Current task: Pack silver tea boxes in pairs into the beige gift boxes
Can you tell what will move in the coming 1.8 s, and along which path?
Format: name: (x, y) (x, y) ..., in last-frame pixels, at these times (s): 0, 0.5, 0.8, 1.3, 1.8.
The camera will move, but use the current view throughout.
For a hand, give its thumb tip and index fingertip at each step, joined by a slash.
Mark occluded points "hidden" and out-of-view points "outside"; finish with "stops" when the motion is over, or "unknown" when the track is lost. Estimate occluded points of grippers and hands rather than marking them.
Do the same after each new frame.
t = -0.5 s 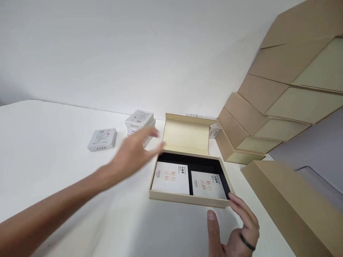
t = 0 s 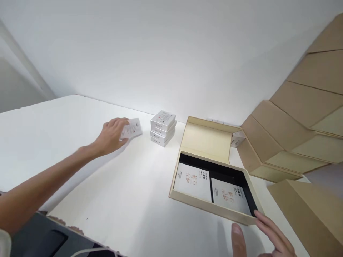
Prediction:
beige gift box: (214, 179) (209, 179) (215, 178) (224, 186) (208, 174)
silver tea box: (193, 182) (193, 182) (193, 182) (193, 182) (200, 186)
silver tea box: (130, 129) (131, 147) (129, 154) (258, 200) (236, 196)
left hand: (131, 139)/(129, 128) (126, 156)/(132, 138) (123, 160)/(130, 146) (265, 224)/(287, 173) (200, 215)/(209, 185)

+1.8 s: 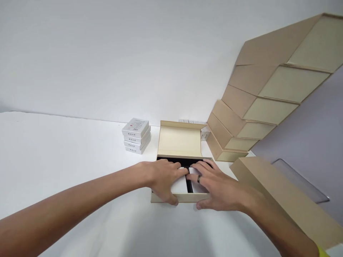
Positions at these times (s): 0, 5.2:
beige gift box: (181, 170) (49, 136)
left hand: (178, 208)/(185, 179) (138, 151)/(131, 129)

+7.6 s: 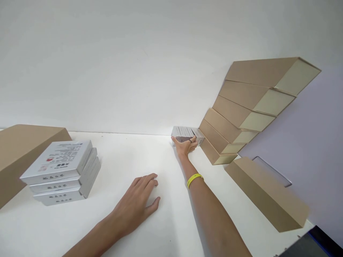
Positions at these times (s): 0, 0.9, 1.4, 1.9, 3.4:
stack of silver tea boxes: (183, 134) (170, 146) (178, 189) (179, 208) (181, 212)
left hand: (155, 197)/(157, 188) (154, 191)/(153, 176) (162, 219)/(155, 175) (166, 251)/(163, 176) (171, 251)/(173, 185)
right hand: (181, 136)/(190, 134) (174, 144)/(176, 139) (180, 195)/(176, 166) (187, 243)/(185, 182) (188, 251)/(187, 182)

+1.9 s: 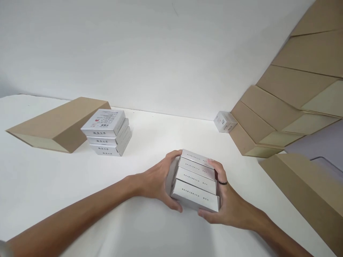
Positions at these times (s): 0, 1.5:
left hand: (179, 213)/(183, 151) (184, 215)/(193, 160)

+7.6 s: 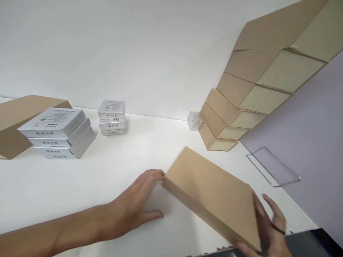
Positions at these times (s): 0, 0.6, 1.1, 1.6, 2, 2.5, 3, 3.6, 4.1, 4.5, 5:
beige gift box: (214, 196) (174, 171) (170, 170) (179, 166) (173, 166) (177, 162) (168, 159) (171, 165) stops
silver tea box: hidden hidden hidden hidden hidden (51, 123) (38, 116) (157, 176) (148, 180) (148, 180) hidden
silver tea box: hidden hidden hidden hidden hidden (57, 133) (57, 133) (57, 133) (59, 131) (50, 115) (154, 177)
left hand: (158, 211)/(162, 183) (135, 191)/(129, 197) (148, 232)/(150, 226) (162, 135)/(159, 136) (134, 186)/(125, 188) (67, 136)/(36, 129) (52, 120)/(5, 100) (171, 188)/(169, 179) (67, 143)/(25, 131) (71, 121)/(37, 95) (169, 186)/(168, 172)
right hand: (241, 234)/(263, 197) (201, 190)/(214, 187) (224, 176)/(220, 165) (192, 206)/(191, 198) (196, 179)/(203, 176) (241, 186)/(226, 169) (189, 190)/(194, 170) (181, 198)/(187, 179) unknown

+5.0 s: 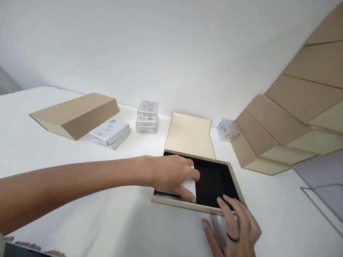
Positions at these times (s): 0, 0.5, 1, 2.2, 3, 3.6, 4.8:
silver tea box: (109, 131) (109, 131) (106, 128) (215, 188) (215, 193) (215, 193) hidden
silver tea box: (114, 141) (114, 141) (114, 141) (114, 141) (114, 141) (133, 124) (215, 194)
left hand: (199, 202)/(196, 183) (191, 230)/(203, 184) (111, 133)/(87, 117) (205, 204)/(206, 178) (151, 130)/(139, 122) (131, 137)/(114, 118) (186, 224)/(193, 181)
right hand: (209, 216)/(218, 201) (208, 217)/(217, 201) (206, 214)/(218, 202) (215, 221)/(238, 205) (218, 220)/(239, 205) (211, 220)/(238, 204) (211, 224)/(202, 187)

